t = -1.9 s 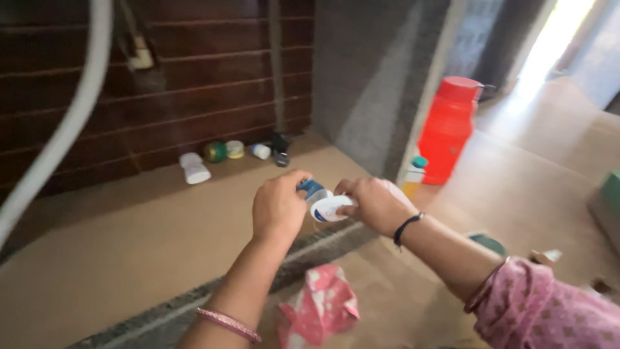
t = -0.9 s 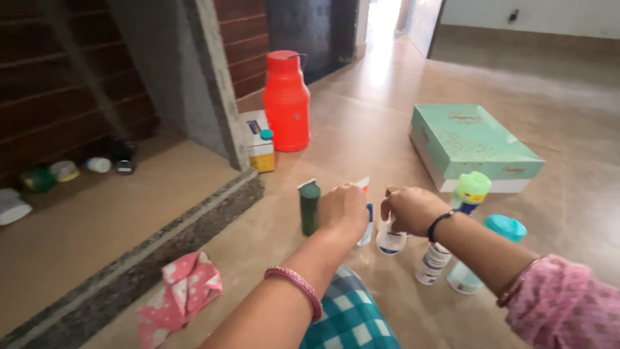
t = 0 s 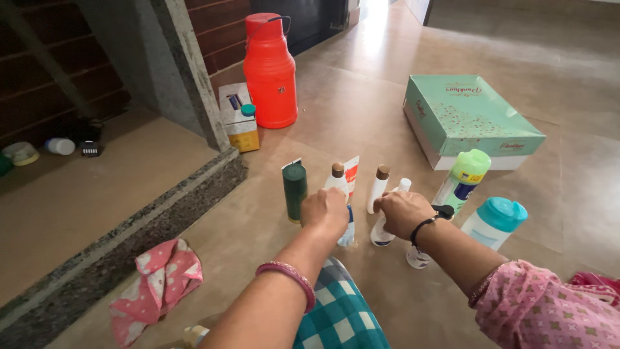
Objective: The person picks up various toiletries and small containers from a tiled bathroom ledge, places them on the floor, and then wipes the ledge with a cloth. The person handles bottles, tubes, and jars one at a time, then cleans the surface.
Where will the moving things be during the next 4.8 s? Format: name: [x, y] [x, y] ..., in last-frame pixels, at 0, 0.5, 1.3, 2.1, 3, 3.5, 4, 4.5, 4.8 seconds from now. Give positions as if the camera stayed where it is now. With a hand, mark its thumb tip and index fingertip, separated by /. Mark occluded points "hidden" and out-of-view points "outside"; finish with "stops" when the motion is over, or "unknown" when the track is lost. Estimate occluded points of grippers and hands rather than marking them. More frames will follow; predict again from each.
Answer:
blue and white tube: [348, 228] [328, 170] [319, 163] [305, 168] [302, 181] [317, 188] [318, 202] [330, 213] [329, 214]
left hand: [338, 203]/[339, 204] [305, 142]/[310, 135] [311, 176]/[311, 163] [321, 191]/[301, 150] [293, 183]/[297, 175] [300, 188]/[298, 188] [302, 175]/[308, 177] [315, 194]/[325, 191] [309, 193]/[317, 191]
right hand: [390, 225]/[376, 210] [332, 205]/[332, 197] [320, 160]/[326, 171] [309, 162]/[306, 158] [305, 196]/[310, 187] [313, 199]/[310, 183] [325, 213]/[330, 203] [334, 218]/[342, 216] [337, 224]/[345, 212]

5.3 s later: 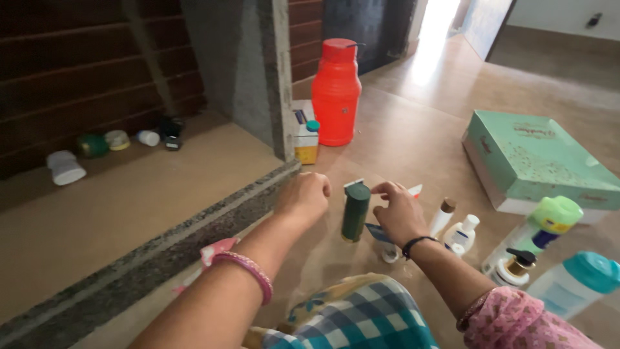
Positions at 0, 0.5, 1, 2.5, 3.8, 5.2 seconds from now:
white bottle with pink print: [65, 168] [65, 168] [65, 168] [59, 172] [303, 196] [344, 238]
left hand: [319, 193]/[329, 192] [175, 186]/[184, 180] [92, 193]/[78, 180] [92, 188]/[75, 176] [303, 194]/[297, 160] [302, 190]/[291, 188]
right hand: [379, 209]/[375, 193] [237, 191]/[239, 168] [146, 207]/[155, 190] [113, 226]/[116, 174] [316, 180]/[306, 167] [332, 202]/[329, 186]

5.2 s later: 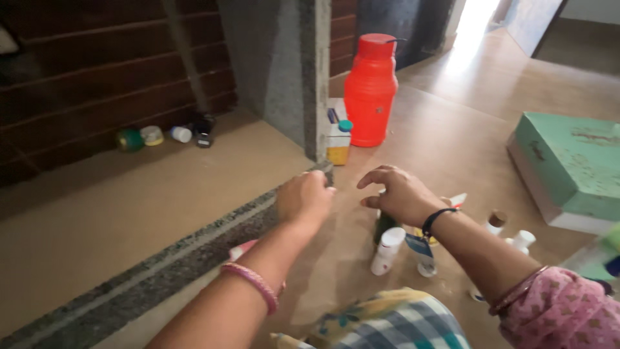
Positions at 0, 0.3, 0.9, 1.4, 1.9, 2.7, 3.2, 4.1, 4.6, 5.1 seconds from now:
black and silver hair trimmer with cord: [204, 132] [204, 132] [204, 132] [204, 132] [187, 124] [206, 173] [291, 140] [357, 238] [336, 225] [336, 225]
left hand: [333, 190]/[321, 187] [230, 181]/[222, 172] [199, 191]/[188, 144] [202, 161]/[204, 122] [201, 166]/[195, 140] [212, 191]/[187, 171] [295, 160]/[277, 139] [351, 233]/[347, 221] [277, 179]/[271, 170] [200, 189]/[177, 168]
right hand: [365, 204]/[362, 187] [280, 197]/[280, 177] [206, 190]/[218, 151] [204, 182]/[201, 127] [204, 184]/[212, 135] [223, 206]/[238, 171] [312, 161]/[318, 128] [370, 210]/[362, 197] [320, 197]/[315, 184] [227, 197]/[231, 174]

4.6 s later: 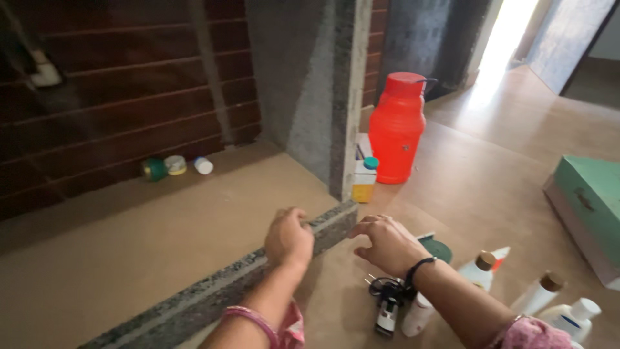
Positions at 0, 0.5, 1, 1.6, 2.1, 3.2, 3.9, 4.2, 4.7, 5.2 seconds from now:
small white jar with blue lid: [202, 166] [202, 166] [202, 166] [208, 166] [213, 166] [257, 206] [351, 263] [356, 287] [347, 289] hidden
left hand: [308, 226]/[302, 216] [225, 231]/[203, 207] [220, 200]/[192, 161] [214, 188]/[199, 147] [217, 180]/[206, 152] [266, 217]/[253, 191] [357, 273]/[345, 257] [352, 282]/[352, 275] [326, 261]/[333, 255] [221, 235]/[202, 219]
right hand: [357, 252]/[351, 236] [254, 243]/[258, 216] [213, 223]/[224, 173] [205, 211]/[218, 167] [203, 212]/[213, 168] [274, 241]/[282, 202] [358, 276]/[355, 253] [360, 276]/[356, 258] [354, 279]/[346, 252] [244, 244]/[248, 215]

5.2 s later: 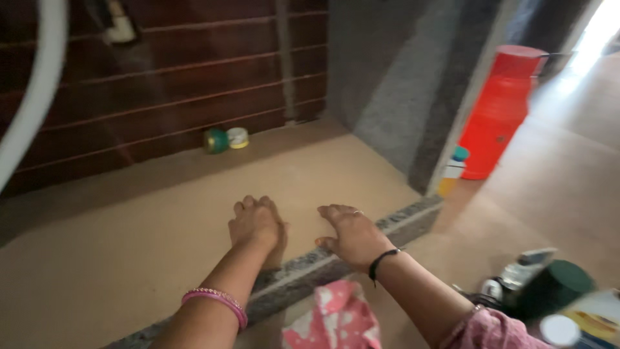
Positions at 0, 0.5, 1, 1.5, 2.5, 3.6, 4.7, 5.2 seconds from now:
green jar with gold lid: [216, 141] [216, 141] [216, 141] [220, 144] [228, 150] [300, 202] [451, 207] [572, 263]
small white jar with yellow lid: [237, 138] [237, 138] [237, 138] [237, 138] [233, 137] [317, 198] [477, 198] outside
left hand: [288, 227]/[268, 206] [259, 206]/[224, 165] [236, 179]/[201, 132] [219, 169]/[210, 122] [219, 156]/[226, 139] [310, 228]/[308, 191] [476, 291]/[455, 173] [589, 320]/[578, 233]
right hand: [319, 241]/[322, 208] [268, 237]/[273, 174] [243, 203]/[238, 145] [222, 184]/[225, 123] [214, 184]/[231, 136] [314, 227]/[311, 189] [489, 253]/[459, 176] outside/[615, 260]

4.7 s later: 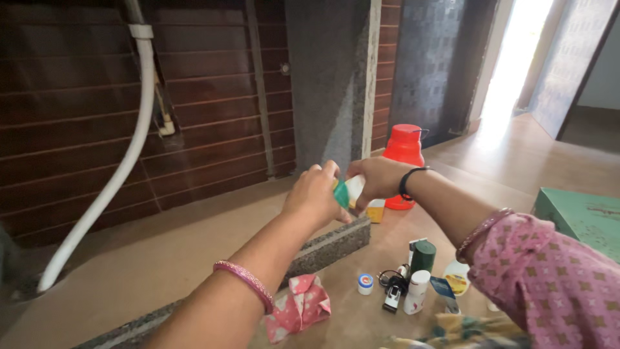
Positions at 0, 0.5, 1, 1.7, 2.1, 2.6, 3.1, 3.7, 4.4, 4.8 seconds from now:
green jar with gold lid: [340, 193] [417, 223] [596, 262] hidden hidden outside outside hidden hidden hidden
small white jar with yellow lid: [355, 189] [441, 226] outside outside outside outside hidden hidden hidden hidden
pink cloth with white dots: [298, 305] [298, 305] [298, 305] [298, 305] [298, 305] [298, 305] [298, 305] [298, 305] [310, 306] [264, 270]
left hand: [348, 225]/[335, 175] [422, 248]/[414, 206] [605, 289]/[601, 248] outside outside outside [512, 249]/[508, 242] [311, 244]/[312, 241] [306, 297]/[302, 292] [228, 229]/[223, 234]
right hand: [362, 214]/[352, 182] [448, 250]/[443, 222] outside/[614, 262] outside outside outside [535, 252]/[533, 229] [330, 251]/[327, 234] [294, 288]/[293, 275] [253, 228]/[250, 246]

